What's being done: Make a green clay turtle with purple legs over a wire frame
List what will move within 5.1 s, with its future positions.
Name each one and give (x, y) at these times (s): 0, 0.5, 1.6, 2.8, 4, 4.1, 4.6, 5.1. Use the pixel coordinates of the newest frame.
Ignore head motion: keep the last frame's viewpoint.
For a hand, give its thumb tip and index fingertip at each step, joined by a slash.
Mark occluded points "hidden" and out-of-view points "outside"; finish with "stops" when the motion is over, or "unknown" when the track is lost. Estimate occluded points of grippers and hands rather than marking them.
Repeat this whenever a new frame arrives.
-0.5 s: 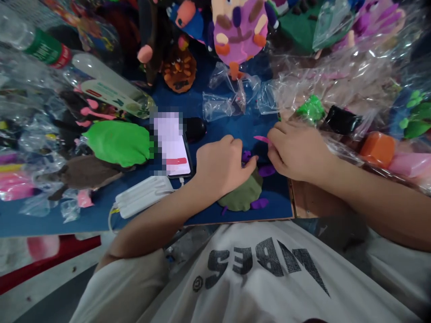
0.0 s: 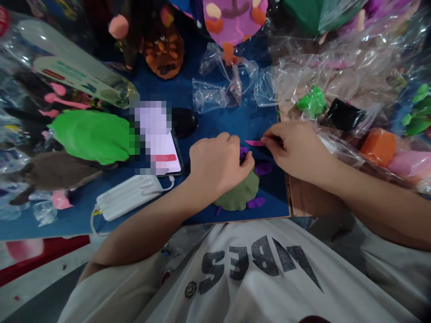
pink plastic sculpting knife: (256, 143) (253, 147) (250, 152) (281, 149) (271, 161) (277, 156) (276, 164) (278, 169)
lump of purple clay: hidden hidden hidden (151, 212) (142, 230) stops
left hand: (245, 152)/(232, 153) (244, 154)/(232, 155) (240, 159)/(231, 151) (178, 191)/(175, 183) (139, 216)/(154, 215) stops
right hand: (266, 139)/(262, 145) (262, 141)/(260, 148) (257, 146)/(253, 153) (299, 151)/(290, 155) (290, 149)/(290, 154) (294, 143)/(295, 147) (293, 153)/(289, 157) (296, 167)/(299, 167)

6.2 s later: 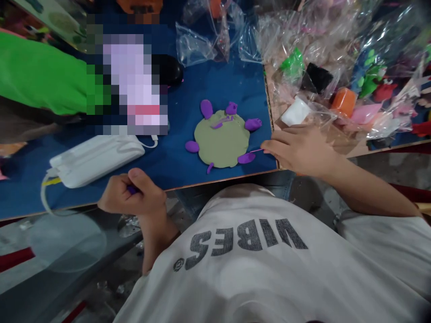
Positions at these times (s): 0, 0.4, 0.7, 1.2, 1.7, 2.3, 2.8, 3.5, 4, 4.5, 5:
pink plastic sculpting knife: (258, 151) (258, 150) (266, 144) (260, 148) (254, 154) (257, 156) (261, 156) (270, 156) (214, 255) (184, 163) (181, 149)
left hand: (133, 171)/(137, 192) (132, 171)/(135, 196) (130, 171)/(135, 194) (132, 171)/(136, 193) (132, 172)/(135, 193) (135, 173)/(137, 193) (136, 174)/(138, 191) (142, 172)/(157, 175) (206, 246)/(212, 231) (178, 175)/(184, 161) (164, 159)/(175, 152)
right hand: (269, 150)/(266, 147) (271, 142)/(270, 147) (277, 139)/(280, 148) (272, 140)/(279, 146) (269, 145)/(273, 154) (267, 156)/(276, 162) (271, 156)/(277, 162) (270, 164)/(269, 154) (213, 235)/(208, 247) (261, 163)/(258, 158) (272, 139)/(277, 117)

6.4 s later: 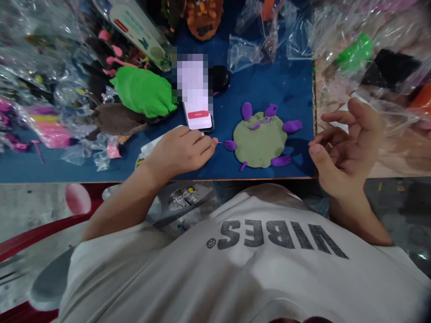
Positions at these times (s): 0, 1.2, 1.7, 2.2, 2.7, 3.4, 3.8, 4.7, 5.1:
pink plastic sculpting knife: (220, 143) (225, 125) (244, 83) (243, 91) (251, 97) (248, 101) (249, 106) (252, 106) (249, 85)
left hand: (207, 145)/(211, 146) (210, 120)/(216, 119) (244, 90)/(246, 93) (224, 126)/(235, 118) (193, 102)/(200, 95) (181, 94)/(191, 96) (183, 96)/(192, 95) (189, 103)/(200, 102) (190, 101)/(199, 102)
right hand: (300, 163)/(356, 104) (303, 156)/(332, 116) (308, 136)/(320, 104) (242, 79)/(261, 72) (241, 84)/(257, 75) (236, 87)/(255, 83) (238, 95)/(252, 88) (238, 96)/(255, 90) (245, 81)/(255, 67)

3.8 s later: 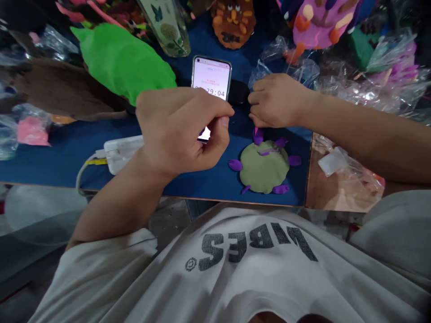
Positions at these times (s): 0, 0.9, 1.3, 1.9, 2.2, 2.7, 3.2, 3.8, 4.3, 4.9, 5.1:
pink plastic sculpting knife: (256, 130) (259, 131) (261, 112) (263, 126) (264, 122) (263, 123) (264, 132) (270, 118) (292, 145) (276, 154) (277, 156)
left hand: (225, 119)/(229, 118) (221, 123)/(232, 124) (224, 122)/(231, 124) (224, 125)/(235, 123) (224, 125)/(233, 125) (225, 121)/(230, 122) (225, 120)/(231, 123) (228, 123)/(233, 124) (243, 158)/(248, 158) (246, 250)/(231, 238) (244, 258)/(229, 245)
right hand: (250, 118)/(262, 115) (250, 118)/(264, 118) (262, 109)/(269, 98) (275, 114)/(265, 122) (270, 119)/(271, 117) (270, 117)/(273, 116) (268, 126)/(273, 130) (281, 112)/(282, 111) (298, 149)/(293, 146) (272, 155)/(274, 159) (274, 157)/(277, 161)

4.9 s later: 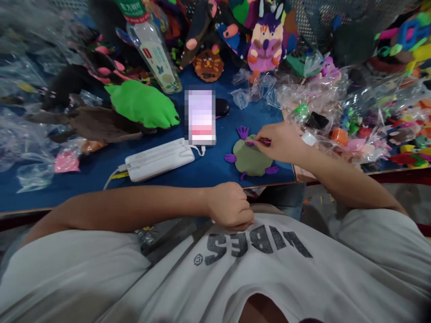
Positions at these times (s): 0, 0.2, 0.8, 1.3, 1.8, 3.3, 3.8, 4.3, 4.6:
pink plastic sculpting knife: (259, 141) (261, 142) (280, 147) (257, 144) (268, 153) (285, 161) (252, 164) (276, 171) (281, 147)
left hand: (254, 220)/(239, 216) (253, 223)/(238, 217) (252, 205)/(237, 206) (253, 204)/(238, 204) (252, 200)/(237, 202) (251, 200)/(238, 201) (251, 202)/(237, 201) (249, 196)/(236, 199) (246, 177)/(236, 184)
right hand: (256, 142)/(259, 146) (258, 143)/(262, 147) (280, 148)/(278, 152) (255, 146)/(259, 150) (266, 152)/(272, 157) (282, 161)/(285, 164) (251, 164)/(257, 168) (278, 170)/(283, 175) (282, 154)/(275, 147)

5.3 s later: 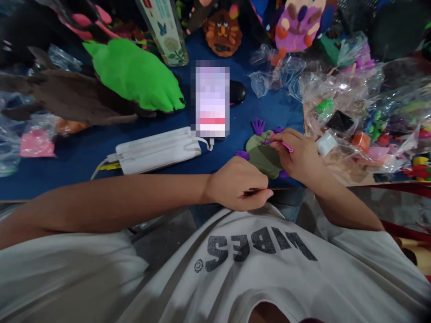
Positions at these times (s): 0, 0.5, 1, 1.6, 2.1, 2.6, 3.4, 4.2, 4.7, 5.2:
pink plastic sculpting knife: (281, 144) (265, 167) (288, 163) (273, 170) (288, 175) (284, 160) (296, 171) (274, 192) (281, 165) (265, 160)
lump of purple clay: hidden hidden hidden (243, 132) (255, 136) (256, 152) (252, 156) (252, 158) (245, 133) (243, 134)
left hand: (270, 193)/(248, 196) (269, 190)/(248, 195) (261, 156)/(244, 170) (258, 146)/(250, 126) (266, 146)/(260, 126) (257, 146)/(259, 158) (245, 136)/(252, 159) (254, 140)/(252, 160) (240, 127)/(246, 128) (243, 143)/(249, 128)
right hand: (274, 143)/(267, 143) (262, 168)/(258, 170) (277, 164)/(272, 164) (265, 171)/(265, 173) (279, 173)/(275, 174) (280, 160)/(275, 162) (287, 168)/(282, 166) (266, 194)/(268, 193) (277, 165)/(269, 166) (262, 161)/(253, 158)

